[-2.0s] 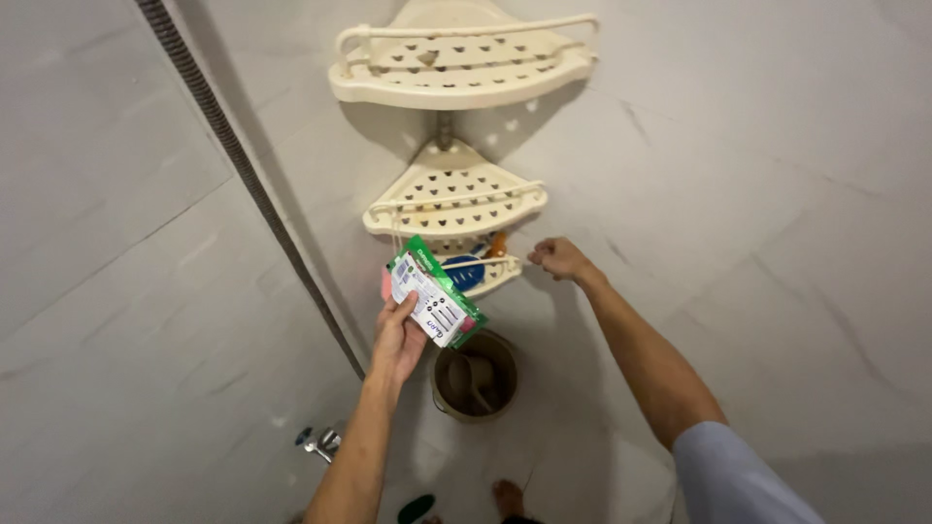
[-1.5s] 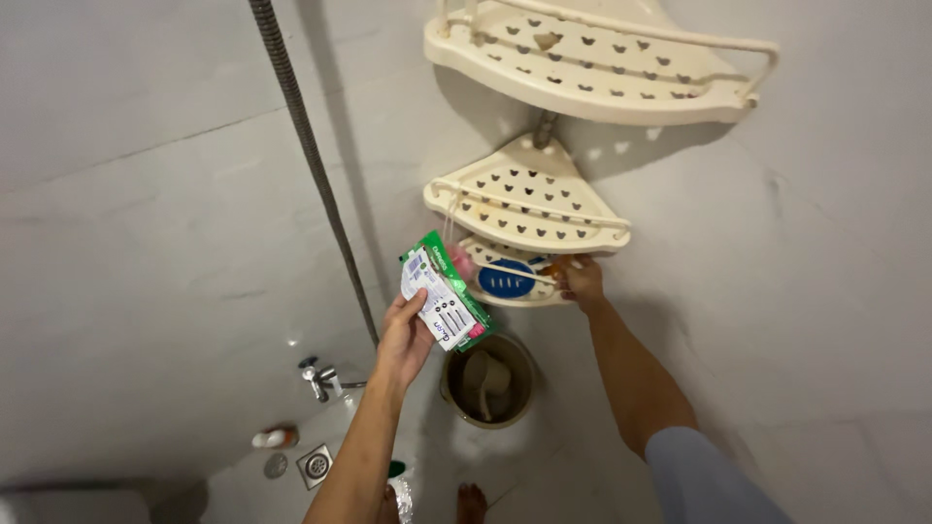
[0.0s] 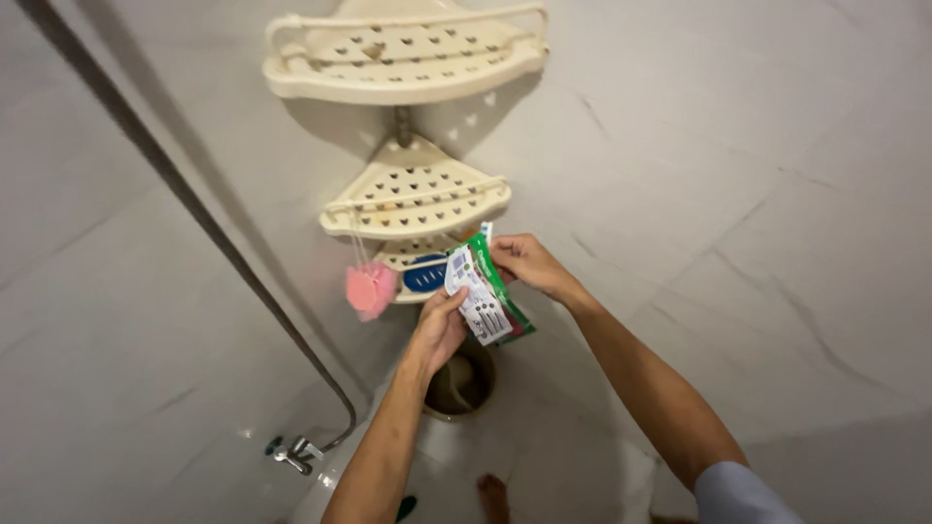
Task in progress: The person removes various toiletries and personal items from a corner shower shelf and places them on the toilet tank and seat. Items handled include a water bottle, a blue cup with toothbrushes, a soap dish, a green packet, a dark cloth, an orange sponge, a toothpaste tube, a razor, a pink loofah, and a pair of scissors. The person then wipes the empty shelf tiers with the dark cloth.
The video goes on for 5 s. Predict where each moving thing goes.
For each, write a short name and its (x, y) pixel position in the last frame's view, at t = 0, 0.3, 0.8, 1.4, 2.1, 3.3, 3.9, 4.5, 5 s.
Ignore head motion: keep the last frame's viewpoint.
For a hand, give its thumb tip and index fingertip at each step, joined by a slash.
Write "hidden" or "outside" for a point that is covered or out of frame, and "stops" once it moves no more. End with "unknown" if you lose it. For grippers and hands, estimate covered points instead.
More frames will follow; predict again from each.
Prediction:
green and white sachet packets: (485, 291) (467, 292) (442, 238) (433, 241) (336, 348) outside outside outside outside
blue and white toothbrush: (485, 236) (463, 236) (422, 192) (353, 246) (274, 308) outside hidden hidden hidden
orange-handled scissors: (469, 234) (469, 234) (496, 243) (457, 274) (401, 317) outside outside outside outside
left hand: (463, 289)/(472, 276) (450, 289)/(456, 276) (422, 243)/(419, 232) (410, 250)/(413, 236) (312, 360)/(313, 340) outside outside outside outside
right hand: (488, 251)/(481, 264) (480, 267)/(465, 266) (494, 248)/(490, 245) (504, 225)/(505, 218) (405, 321)/(395, 291) outside outside outside outside

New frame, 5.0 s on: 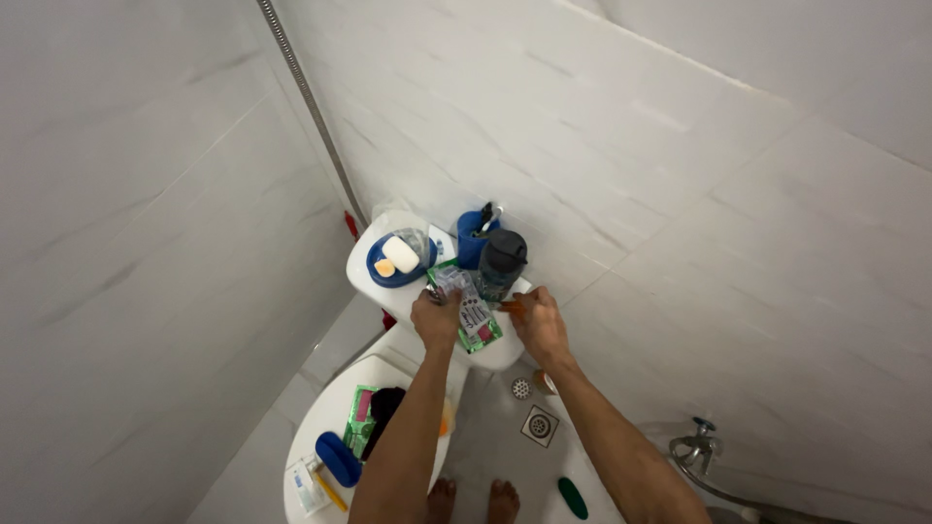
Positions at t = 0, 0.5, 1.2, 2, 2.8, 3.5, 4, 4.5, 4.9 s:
green and white sachet packets: (466, 307) (484, 291) hidden hidden hidden (539, 358) stops
orange-handled scissors: (511, 306) (534, 300) hidden hidden hidden (589, 349) stops
blue oval slotted soap dish: outside outside outside outside outside outside outside outside (787, 504)
left hand: (459, 291)/(444, 301) (491, 306)/(474, 289) outside outside outside outside outside outside outside
right hand: (514, 318)/(515, 297) (544, 322)/(546, 305) outside outside outside outside outside outside outside

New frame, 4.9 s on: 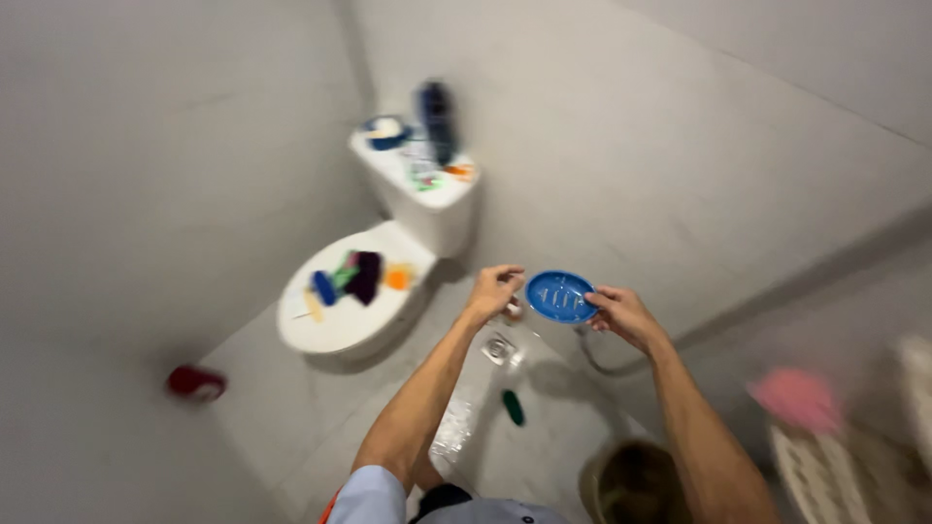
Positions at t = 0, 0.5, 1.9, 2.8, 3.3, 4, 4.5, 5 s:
blue oval slotted soap dish: (561, 297) (399, 244) (359, 245) (359, 245) hidden hidden hidden hidden
dark purple cloth: (363, 277) (363, 277) (368, 234) (386, 225) (539, 330) (734, 464) (873, 477) (899, 401)
left hand: (521, 280)/(522, 272) (295, 238)/(300, 230) (251, 214)/(257, 214) (390, 195)/(400, 177) (558, 308)/(558, 304) (790, 429)/(803, 435) (814, 425)/(914, 432) (845, 382)/(917, 392)
right hand: (589, 297)/(583, 302) (409, 241)/(408, 239) (363, 220)/(373, 210) (402, 185)/(406, 190) (529, 342)/(544, 340) (708, 470)/(752, 480) outside outside

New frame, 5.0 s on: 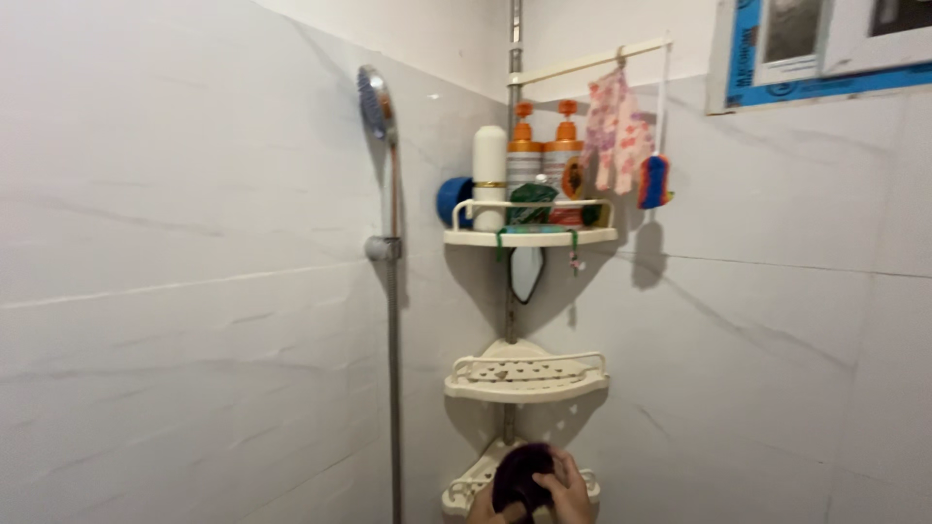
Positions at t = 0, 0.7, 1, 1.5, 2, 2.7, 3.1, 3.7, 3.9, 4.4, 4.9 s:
dark purple cloth: (523, 480) (504, 488) (538, 460) (553, 456) (541, 397) (530, 362) (548, 370) (542, 371) (571, 364) (559, 401) (573, 449)
left hand: (522, 502)/(523, 470) (512, 495)/(507, 485) (525, 464)/(523, 443) (513, 420)/(517, 417) (489, 368)/(497, 367) (470, 354)/(501, 354) (468, 355)/(498, 354) (466, 354)/(492, 353) (464, 354)/(490, 353) (494, 367)/(507, 371) (570, 457)/(571, 441)
right hand: (537, 456)/(543, 435) (515, 455)/(513, 475) (553, 451)/(551, 444) (565, 434)/(564, 433) (535, 379)/(539, 370) (502, 352)/(510, 339) (521, 356)/(531, 359) (529, 363)/(531, 351) (541, 355)/(552, 356) (590, 378)/(572, 371) (589, 421)/(589, 415)

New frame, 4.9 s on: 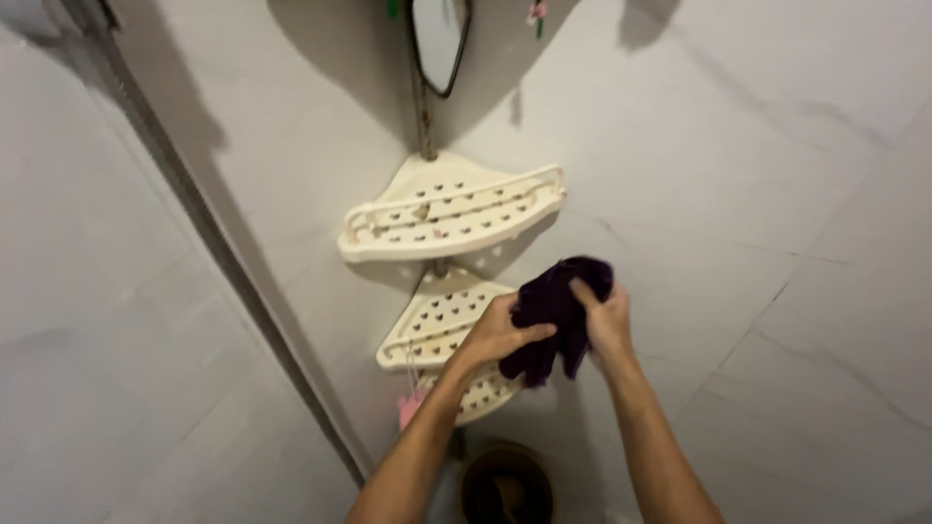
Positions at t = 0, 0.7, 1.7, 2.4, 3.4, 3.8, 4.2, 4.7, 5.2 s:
dark purple cloth: (555, 317) (526, 349) (517, 411) (417, 509) outside outside outside outside outside
pink loofah: (412, 408) (412, 408) (457, 405) outside outside outside outside outside outside
left hand: (554, 331)/(548, 303) (490, 318)/(502, 301) (427, 354)/(422, 355) outside unknown
right hand: (573, 280)/(571, 269) (518, 351)/(523, 325) (495, 385)/(487, 355) (367, 518)/(367, 518) outside outside outside outside outside

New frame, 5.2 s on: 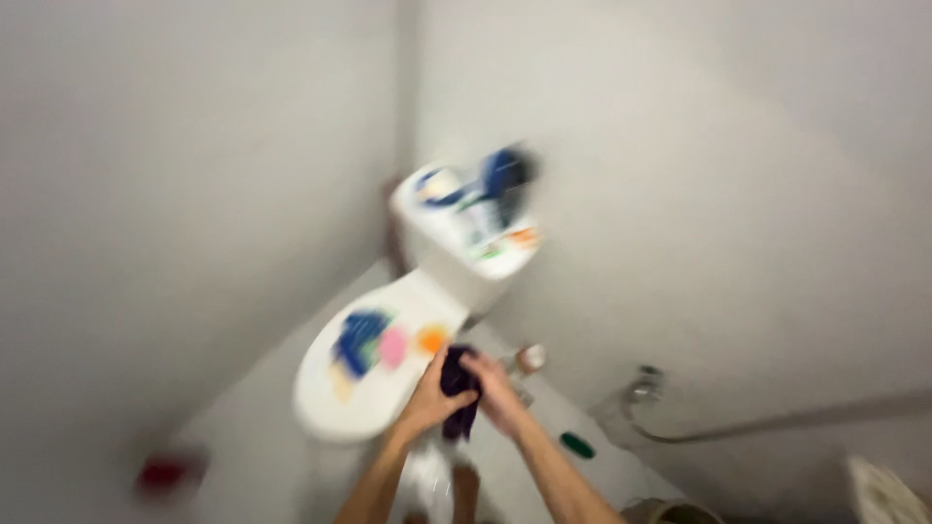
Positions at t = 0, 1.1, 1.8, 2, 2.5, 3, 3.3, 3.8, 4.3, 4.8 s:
dark purple cloth: (459, 389) (853, 518) outside outside outside outside (798, 453) (627, 449) (604, 446) (606, 439)
chrome handheld shower head: hidden hidden hidden hidden hidden hidden outside (805, 511) (783, 455) (806, 500)
left hand: (469, 395)/(449, 342) outside/(866, 516) outside outside outside outside (875, 463)/(846, 450) (659, 457)/(674, 442) (635, 464)/(656, 444) (635, 450)/(649, 423)
right hand: (465, 360)/(456, 353) outside/(890, 516) outside unknown

